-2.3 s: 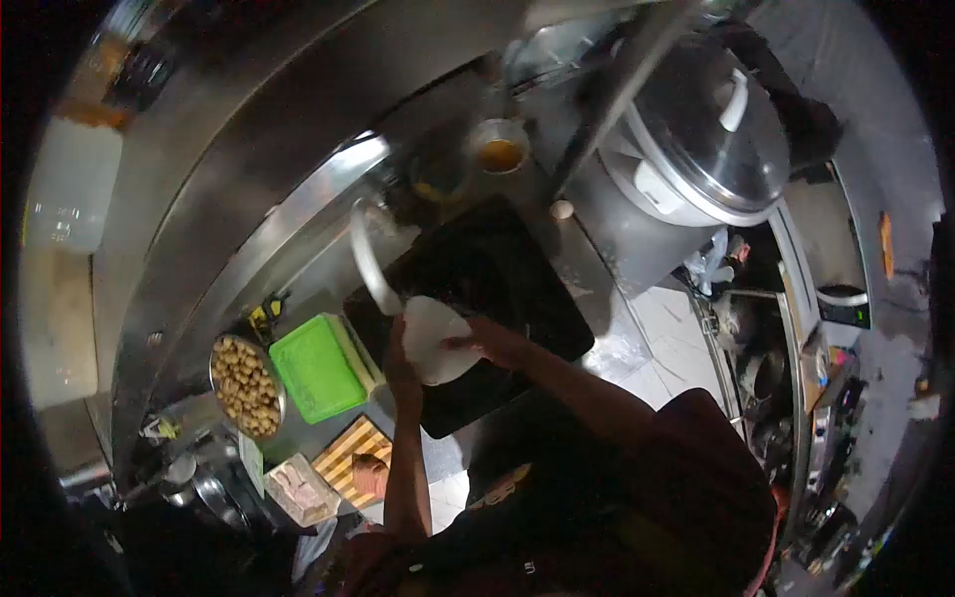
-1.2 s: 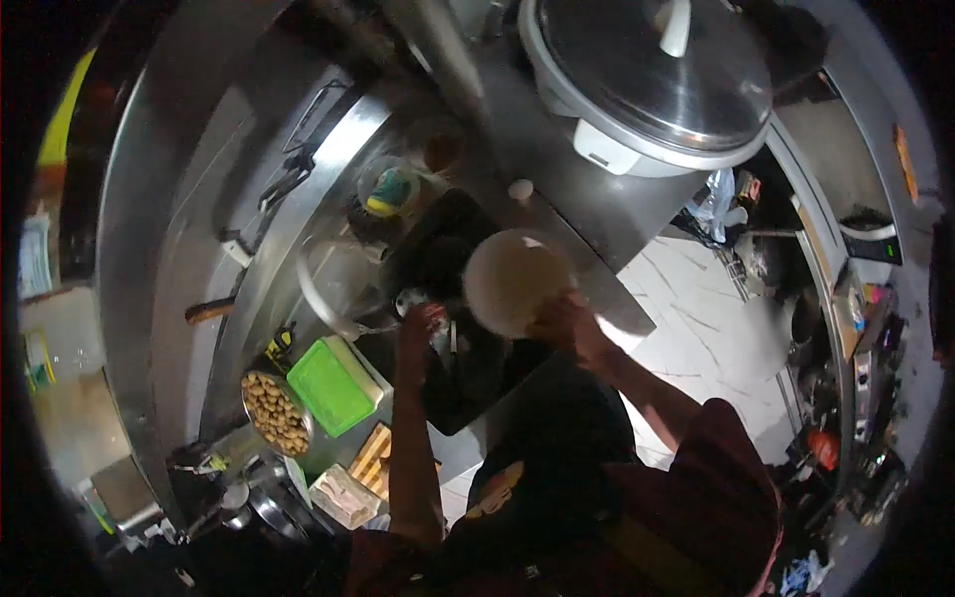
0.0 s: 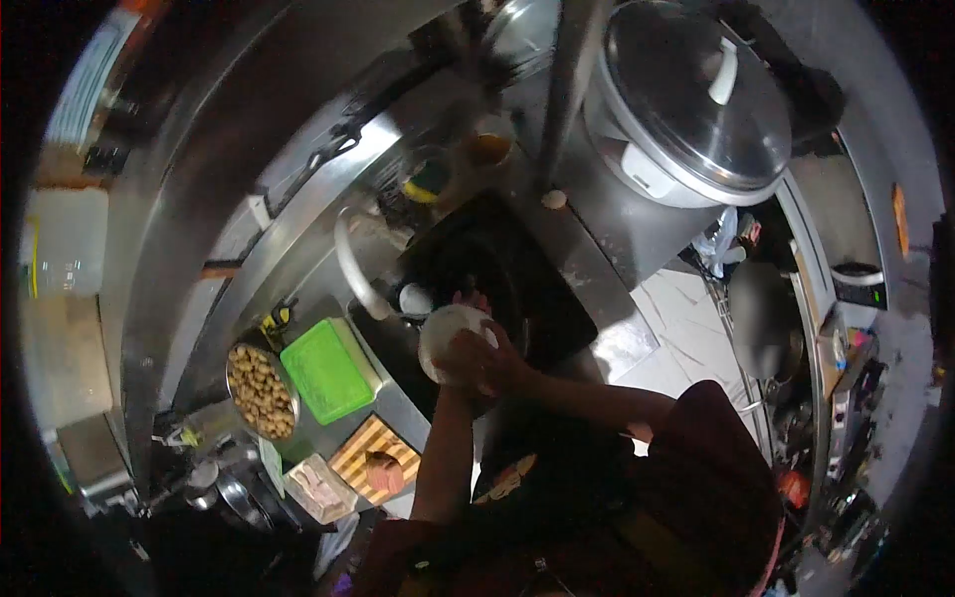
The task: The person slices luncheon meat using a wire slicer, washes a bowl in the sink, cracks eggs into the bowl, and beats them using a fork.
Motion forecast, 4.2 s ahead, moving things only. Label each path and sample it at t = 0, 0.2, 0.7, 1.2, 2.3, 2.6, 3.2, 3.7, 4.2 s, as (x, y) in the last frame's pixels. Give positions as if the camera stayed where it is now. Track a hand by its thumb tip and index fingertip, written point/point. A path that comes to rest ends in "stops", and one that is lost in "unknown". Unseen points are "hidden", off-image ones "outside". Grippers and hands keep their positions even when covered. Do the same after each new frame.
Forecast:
white bowl: (457, 343) (494, 345) (643, 238) stops
white egg: hidden hidden hidden hidden hidden (528, 264) (538, 320) (430, 313) (408, 312)
left hand: (470, 329)/(466, 312) (489, 319)/(494, 306) (531, 327)/(528, 316) (488, 392)/(466, 382) (491, 402)/(465, 392) (488, 405)/(459, 395) (404, 271)/(414, 265) (416, 245)/(405, 235) (404, 251)/(407, 238)
right hand: (473, 373)/(445, 355) (512, 370)/(498, 343) (654, 266)/(654, 260) (514, 276)/(517, 254) (515, 232)/(516, 229) (532, 258)/(520, 255) (543, 330)/(536, 307) (435, 324)/(424, 305) (410, 315)/(398, 310)

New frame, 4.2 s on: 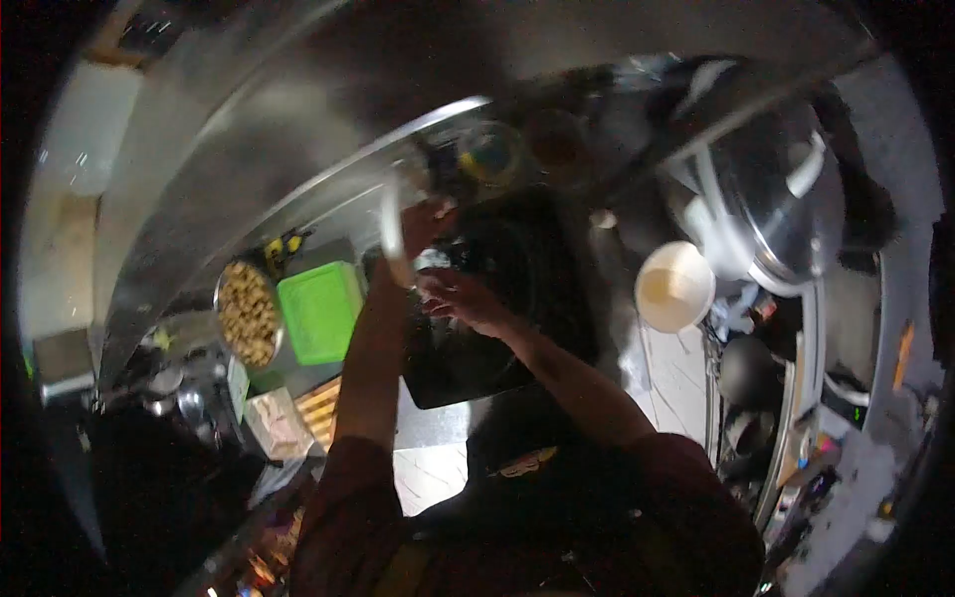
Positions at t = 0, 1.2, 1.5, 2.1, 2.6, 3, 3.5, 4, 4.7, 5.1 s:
white egg: (430, 287) (618, 335) (661, 340) (698, 302) (709, 291) (712, 313) (746, 371) hidden hidden hidden
white egg: (603, 219) (603, 219) (603, 219) (603, 219) (603, 219) (603, 219) (603, 219) (603, 219) (588, 286) (577, 327)
left hand: (438, 219)/(445, 207) (613, 337)/(609, 317) (657, 351)/(658, 325) (687, 302)/(693, 284) (691, 285)/(712, 277) (686, 293)/(695, 282) (715, 374)/(710, 364) (607, 369)/(604, 362) (529, 359)/(540, 364) (511, 348)/(519, 335)
right hand: (432, 290)/(420, 280) (620, 349)/(618, 328) (662, 355)/(668, 332) (695, 309)/(706, 295) (709, 308)/(717, 291) (706, 324)/(717, 307) (748, 375)/(749, 364) (748, 354)/(752, 350) (578, 228)/(580, 221) (581, 334)/(584, 319)

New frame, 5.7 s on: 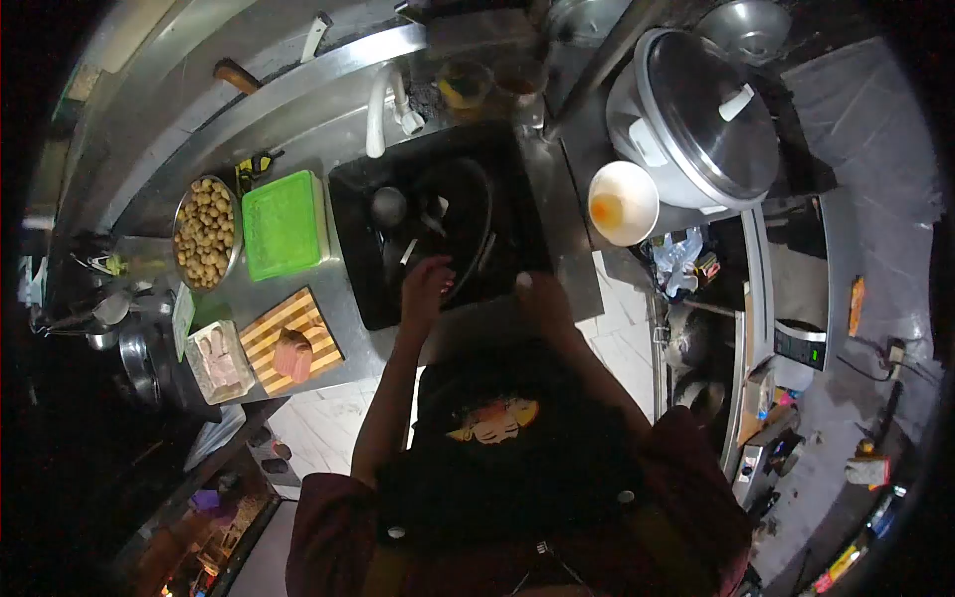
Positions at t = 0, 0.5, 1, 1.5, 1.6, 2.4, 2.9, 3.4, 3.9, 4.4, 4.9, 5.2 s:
white egg: (524, 281) (581, 245) (617, 222) (632, 212) (632, 211) (553, 262) (616, 243) (635, 234) (647, 218) (645, 210) stops
left hand: (450, 271)/(451, 260) (582, 249)/(589, 233) (625, 223)/(621, 210) (645, 215)/(642, 203) (643, 215)/(641, 201) (542, 224)/(540, 213) (535, 239)/(533, 231) (593, 226)/(592, 218) (651, 216)/(653, 206) (656, 211)/(654, 197) (652, 207)/(648, 203) (655, 209)/(647, 207)
right hand: (520, 286)/(530, 275) (588, 250)/(583, 238) (624, 229)/(625, 220) (644, 213)/(635, 206) (646, 211)/(636, 204) (560, 260)/(565, 251) (614, 247)/(629, 236) (643, 234)/(643, 228) (663, 221)/(646, 212) (658, 211)/(654, 204) stops

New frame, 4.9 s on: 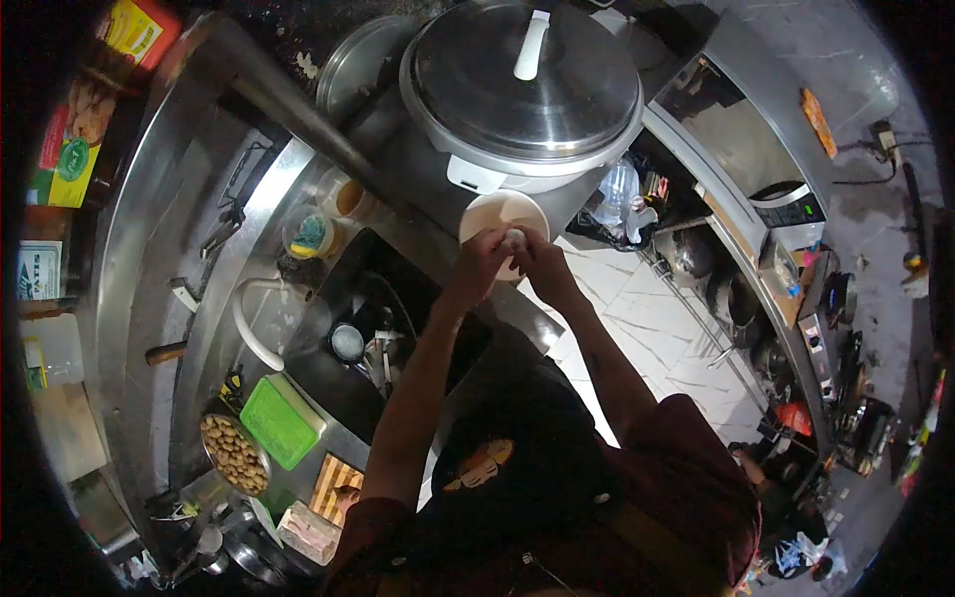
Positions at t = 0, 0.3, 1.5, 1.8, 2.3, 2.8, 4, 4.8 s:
white bowl: (503, 228) (503, 228) (503, 228) (503, 228) (503, 228) (502, 235) (381, 482) (381, 487)
white egg: (515, 239) (515, 239) (513, 225) (526, 247) (702, 221) hidden hidden hidden
left hand: (512, 241)/(512, 232) (516, 240)/(514, 236) (495, 241)/(499, 211) (515, 260)/(517, 233) (523, 279)/(503, 243) (487, 264)/(484, 266) (401, 503)/(409, 496) (394, 529)/(406, 509)
right hand: (516, 240)/(512, 232) (518, 240)/(512, 232) (522, 239)/(519, 211) (553, 242)/(536, 234) (691, 226)/(707, 207) (599, 291)/(606, 286) (432, 376)/(438, 370) (376, 391)/(372, 377)

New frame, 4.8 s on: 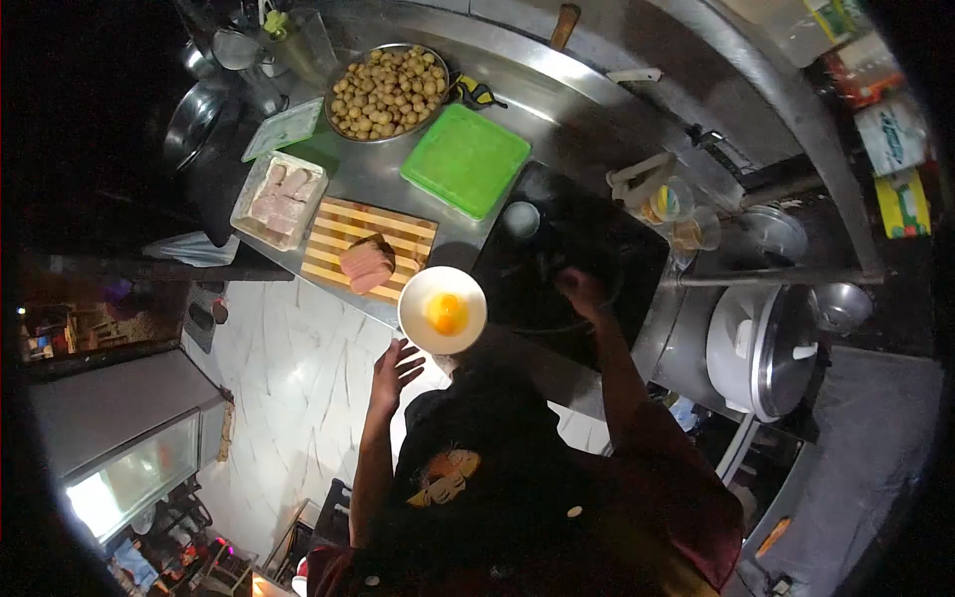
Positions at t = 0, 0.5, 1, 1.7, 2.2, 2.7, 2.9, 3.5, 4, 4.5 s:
metal fork: hidden hidden hidden (534, 312) (586, 327) (597, 292) (614, 279) (629, 260) (637, 248) (637, 266)
yellow and green sponge: (667, 201) (667, 201) (667, 201) (667, 201) (667, 201) (659, 199) (671, 195) (683, 191) (664, 188) (633, 254)
left hand: (393, 342)/(407, 343) (390, 421)/(394, 418) (417, 428)/(422, 426) (480, 396)/(478, 383) (579, 347)/(587, 345) (597, 324)/(604, 311) (615, 302)/(620, 291) (630, 283)/(631, 275) (634, 270)/(637, 269) (633, 281)/(631, 273)
right hand: (554, 285)/(558, 276) (498, 248)/(503, 246) (507, 246)/(510, 247) (584, 327)/(580, 325) (647, 275)/(636, 270) (669, 207)/(672, 184) (680, 198)/(692, 182) (696, 187)/(690, 178) (691, 171)/(682, 185) (663, 230)/(652, 229)

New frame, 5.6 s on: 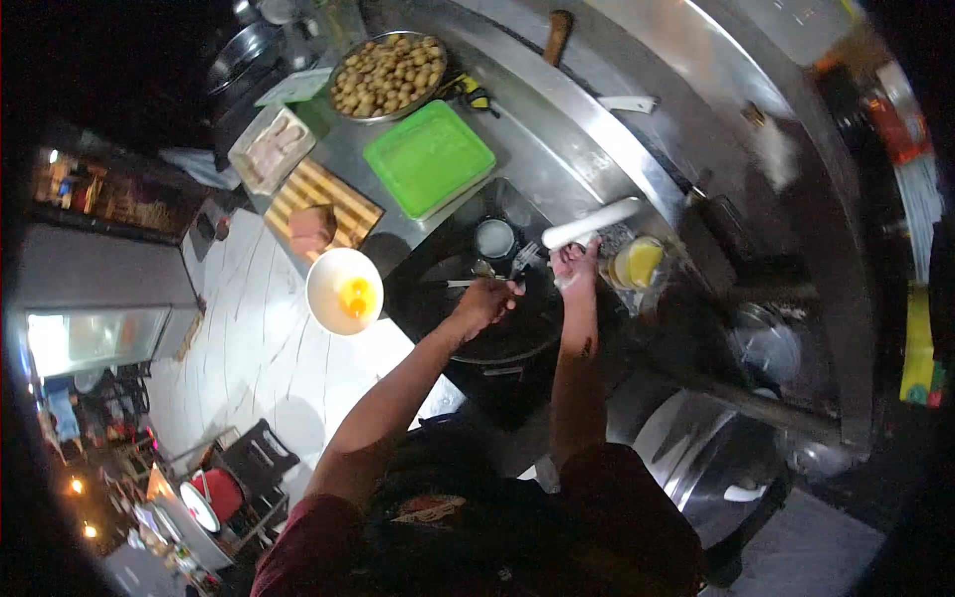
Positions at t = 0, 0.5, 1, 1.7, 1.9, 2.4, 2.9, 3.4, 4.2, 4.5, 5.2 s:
metal fork: (518, 267) (513, 254) (492, 257) (502, 250) (502, 258) (518, 204) (525, 170) (540, 153) (543, 192) (481, 288) hidden
white faucet handle: (591, 246) (580, 227) stops
left hand: (513, 284)/(520, 297) (505, 263)/(517, 281) (491, 264)/(502, 293) (491, 284)/(496, 290) (495, 286)/(498, 288) (492, 277)/(500, 278) (516, 256)/(523, 264) (528, 259)/(534, 264) (517, 267)/(511, 268) (478, 317)/(483, 282) (394, 365)/(404, 347)
right hand: (594, 235)/(571, 235) (541, 238)/(536, 238) (527, 210)/(504, 233) (505, 239)/(495, 243) (511, 234)/(496, 245) (512, 200)/(498, 217) (525, 166)/(507, 180) (541, 152)/(522, 163) (545, 189)/(539, 194) (575, 244)/(580, 243) (489, 326)/(495, 337)

